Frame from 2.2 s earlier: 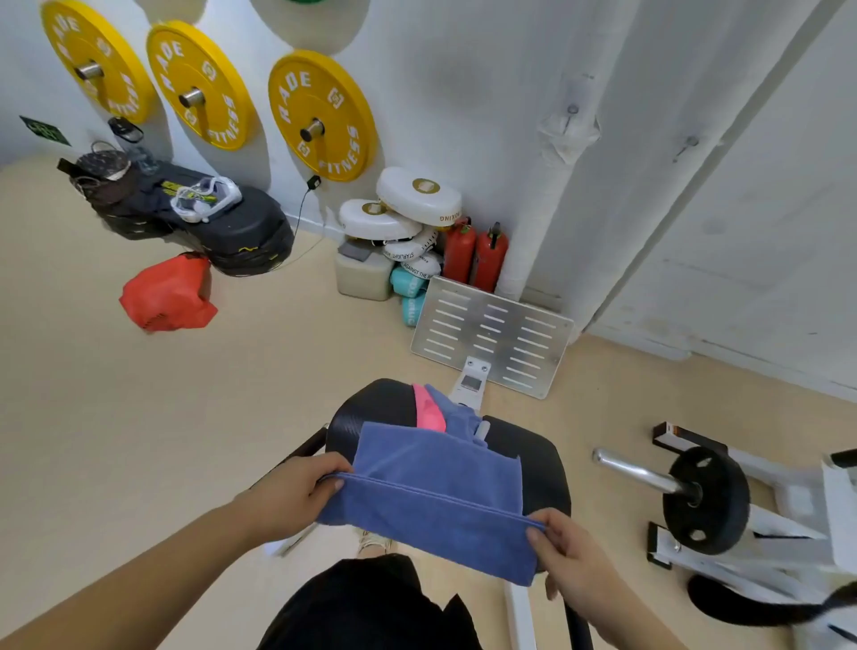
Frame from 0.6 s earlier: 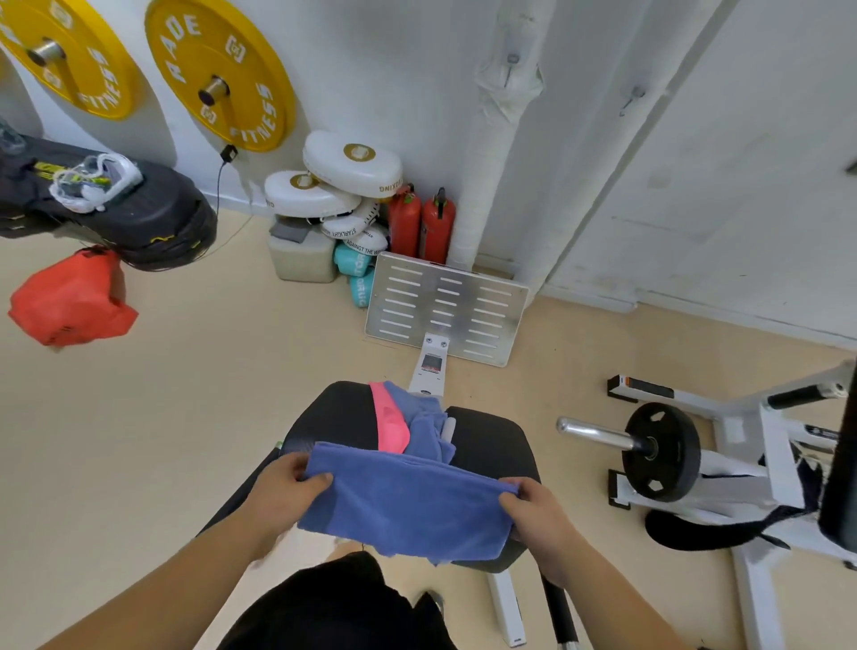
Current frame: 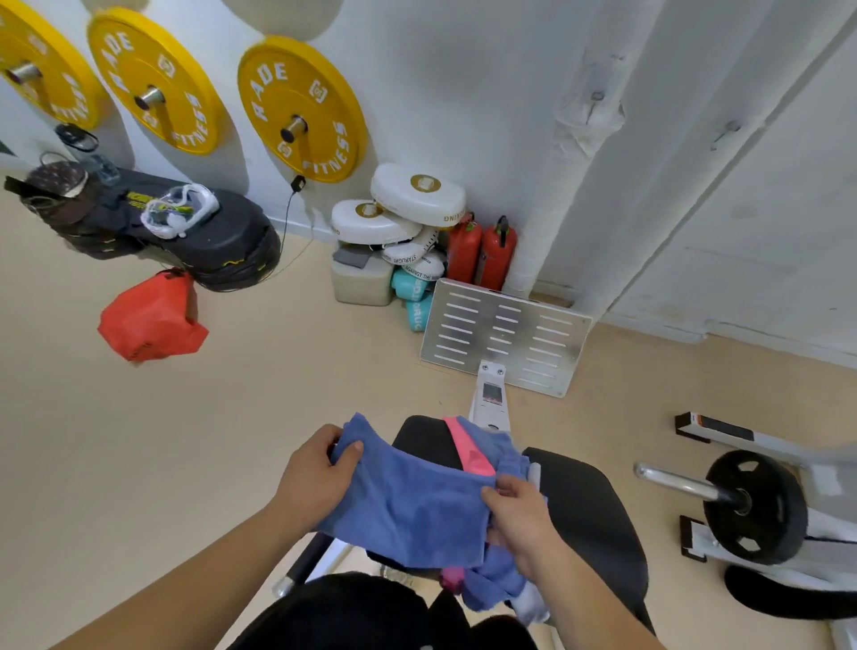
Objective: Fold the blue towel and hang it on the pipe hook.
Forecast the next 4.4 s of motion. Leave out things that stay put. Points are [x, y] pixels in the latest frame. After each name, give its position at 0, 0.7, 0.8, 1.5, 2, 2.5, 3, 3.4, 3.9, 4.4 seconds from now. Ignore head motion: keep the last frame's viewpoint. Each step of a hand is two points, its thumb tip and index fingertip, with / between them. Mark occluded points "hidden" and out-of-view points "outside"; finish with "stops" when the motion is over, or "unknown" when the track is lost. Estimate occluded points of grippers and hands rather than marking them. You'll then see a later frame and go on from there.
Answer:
blue towel: [406, 501] [418, 482] [418, 481] [426, 503] [418, 493] [443, 483] [445, 494] [474, 509] [420, 520] [252, 429]
left hand: [353, 444]/[351, 454] [446, 485]/[444, 469] [448, 484]/[445, 468] [407, 503]/[387, 485] [411, 471]/[394, 465] [438, 500]/[437, 471] [443, 514]/[422, 492] [464, 526]/[450, 515] [391, 558]/[386, 491] [201, 441]/[211, 407]
right hand: [480, 495]/[482, 502] [464, 518]/[450, 491] [461, 523]/[445, 504] [451, 496]/[460, 464] [419, 517]/[437, 476] [459, 510]/[462, 451] [473, 473]/[466, 458] [480, 526]/[484, 465] [445, 531]/[457, 491] [302, 405]/[311, 392]

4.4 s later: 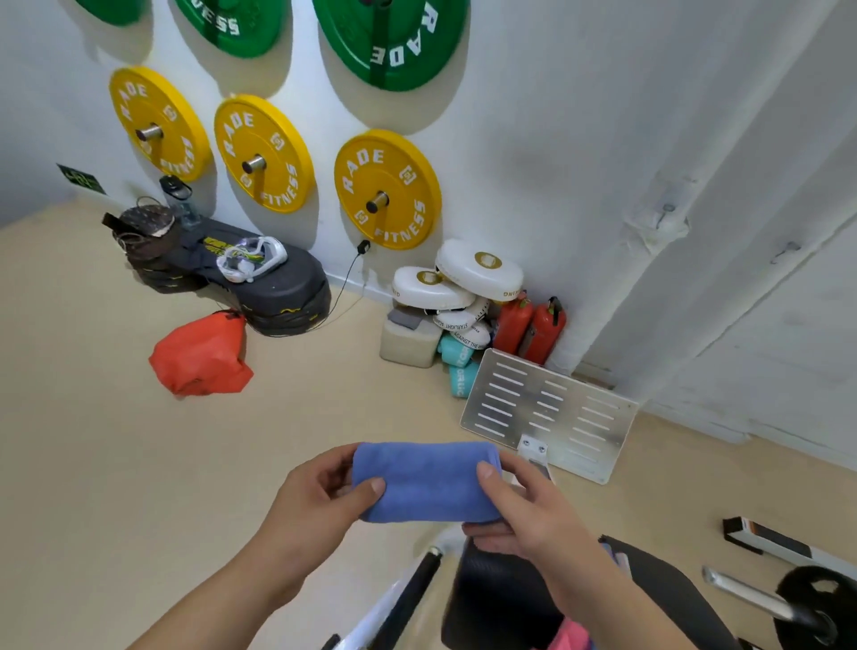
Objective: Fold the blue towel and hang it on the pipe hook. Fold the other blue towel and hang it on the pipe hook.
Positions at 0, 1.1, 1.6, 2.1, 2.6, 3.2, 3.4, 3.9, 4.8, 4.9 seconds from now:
blue towel: [426, 481] [542, 131] outside outside outside outside outside outside hidden hidden
left hand: [376, 487]/[383, 455] [513, 94]/[514, 93] outside outside outside outside outside outside [557, 239]/[566, 243] [546, 264]/[554, 268]
right hand: [481, 463]/[478, 451] [579, 116]/[589, 127] outside outside outside outside outside outside [600, 233]/[593, 238] [587, 267]/[580, 271]

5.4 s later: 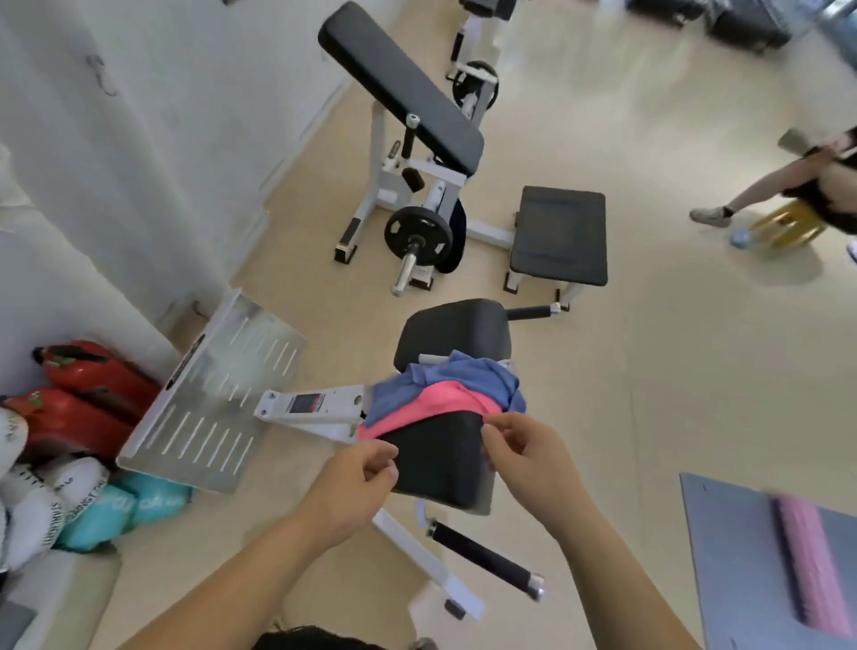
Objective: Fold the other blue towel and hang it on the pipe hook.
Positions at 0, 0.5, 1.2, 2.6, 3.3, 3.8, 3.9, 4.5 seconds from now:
blue towel: [455, 379] [455, 379] [464, 374] [643, 498] [534, 274] [584, 360] [592, 376] [617, 389]
left hand: [389, 473]/[397, 453] [466, 441]/[459, 421] [476, 427]/[467, 417] [722, 540]/[723, 567] [610, 361]/[586, 351] [623, 453]/[619, 465] [638, 465]/[641, 470] [671, 478]/[675, 470]
right hand: [489, 429]/[476, 438] [536, 402]/[531, 390] [505, 376]/[508, 378] [682, 351]/[677, 350] [654, 40]/[667, 38] [639, 275]/[649, 275] [630, 299]/[645, 302] [638, 301]/[644, 312]

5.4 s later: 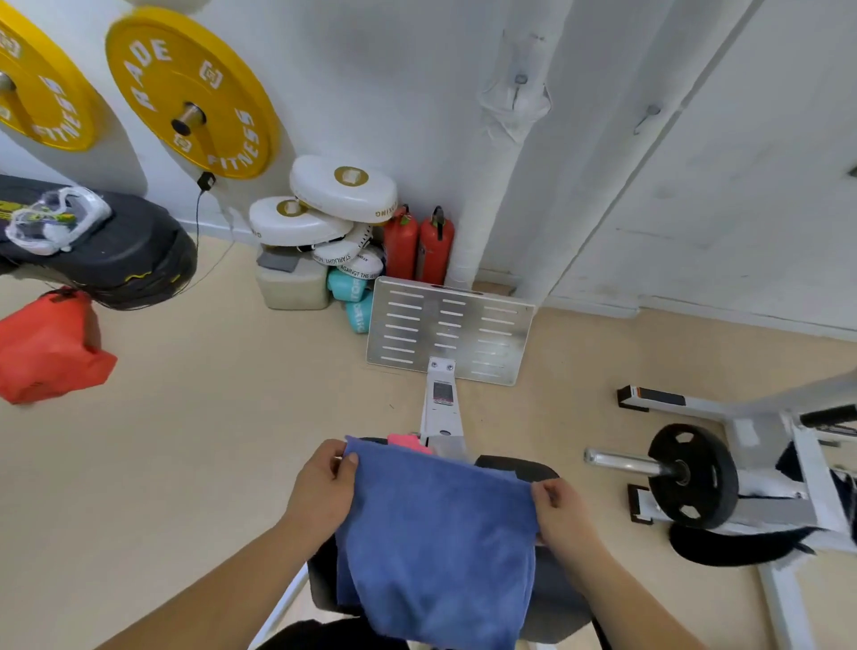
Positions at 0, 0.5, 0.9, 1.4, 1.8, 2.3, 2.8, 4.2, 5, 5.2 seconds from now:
blue towel: [438, 539] [439, 508] [436, 515] [435, 518] [437, 513] [436, 511] [441, 497] outside outside outside
left hand: [349, 455]/[358, 460] [358, 435]/[359, 441] [377, 467]/[395, 442] [380, 468]/[382, 458] [376, 465]/[383, 461] [392, 455]/[389, 457] [393, 449]/[390, 444] [376, 560]/[394, 550] outside outside
right hand: [538, 489]/[530, 504] [511, 454]/[512, 463] [492, 480]/[498, 455] [489, 475]/[490, 471] [504, 471]/[514, 464] [494, 465]/[500, 466] [511, 447]/[519, 446] [752, 588]/[780, 614] outside outside

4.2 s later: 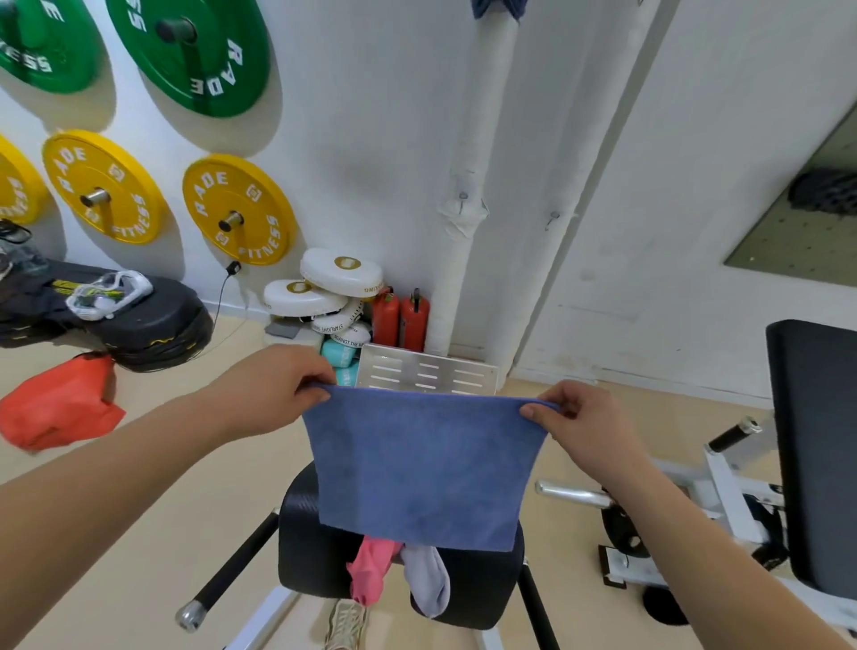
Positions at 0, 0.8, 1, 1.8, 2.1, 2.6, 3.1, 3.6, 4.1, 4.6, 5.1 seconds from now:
blue towel: [422, 465] [396, 547] [398, 546] [402, 519] [400, 514] [377, 498] [308, 480] [324, 490] [329, 500] [342, 485] [348, 488]
left hand: [322, 389]/[333, 390] [288, 582]/[296, 591] [292, 570]/[300, 575] [342, 477]/[351, 471] [340, 484]/[340, 481] [311, 459]/[303, 461] [276, 434]/[269, 437] [361, 484]/[359, 483] [313, 499]/[304, 490] [336, 480]/[335, 457] [351, 498]/[332, 479]
right hand: [525, 407]/[536, 415] [500, 614]/[493, 617] [494, 600]/[489, 601] [478, 508]/[478, 499] [476, 517]/[478, 511] [452, 495]/[451, 489] [366, 479]/[368, 459] [388, 514]/[368, 488] [329, 513]/[348, 469] [355, 489]/[363, 460] [381, 502]/[372, 470]

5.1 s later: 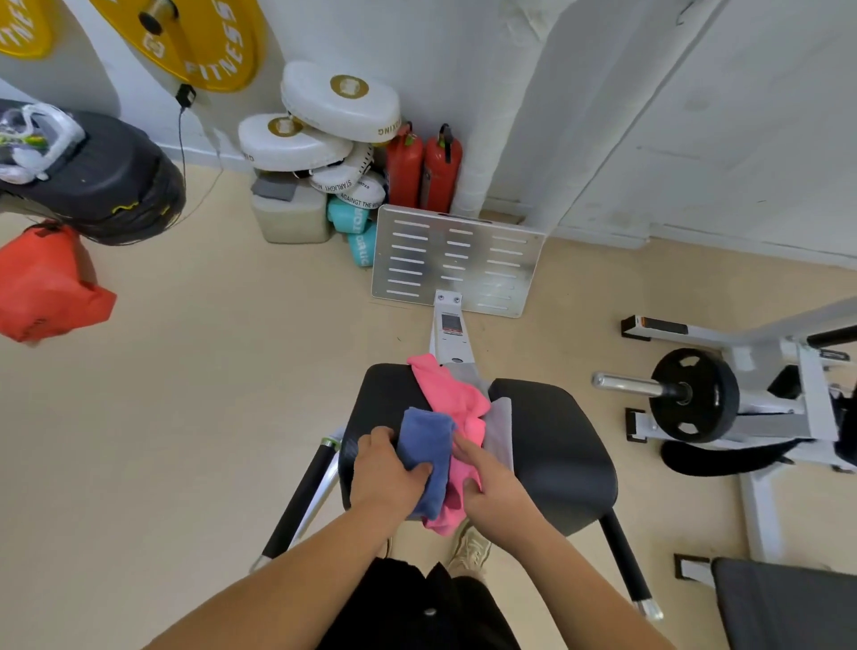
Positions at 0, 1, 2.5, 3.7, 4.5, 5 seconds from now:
blue towel: [424, 456] [237, 532] outside outside outside outside
left hand: [428, 464]/[400, 439] [212, 578]/[208, 502] outside outside outside outside
right hand: [472, 481]/[452, 434] [302, 511]/[291, 476] outside outside outside outside

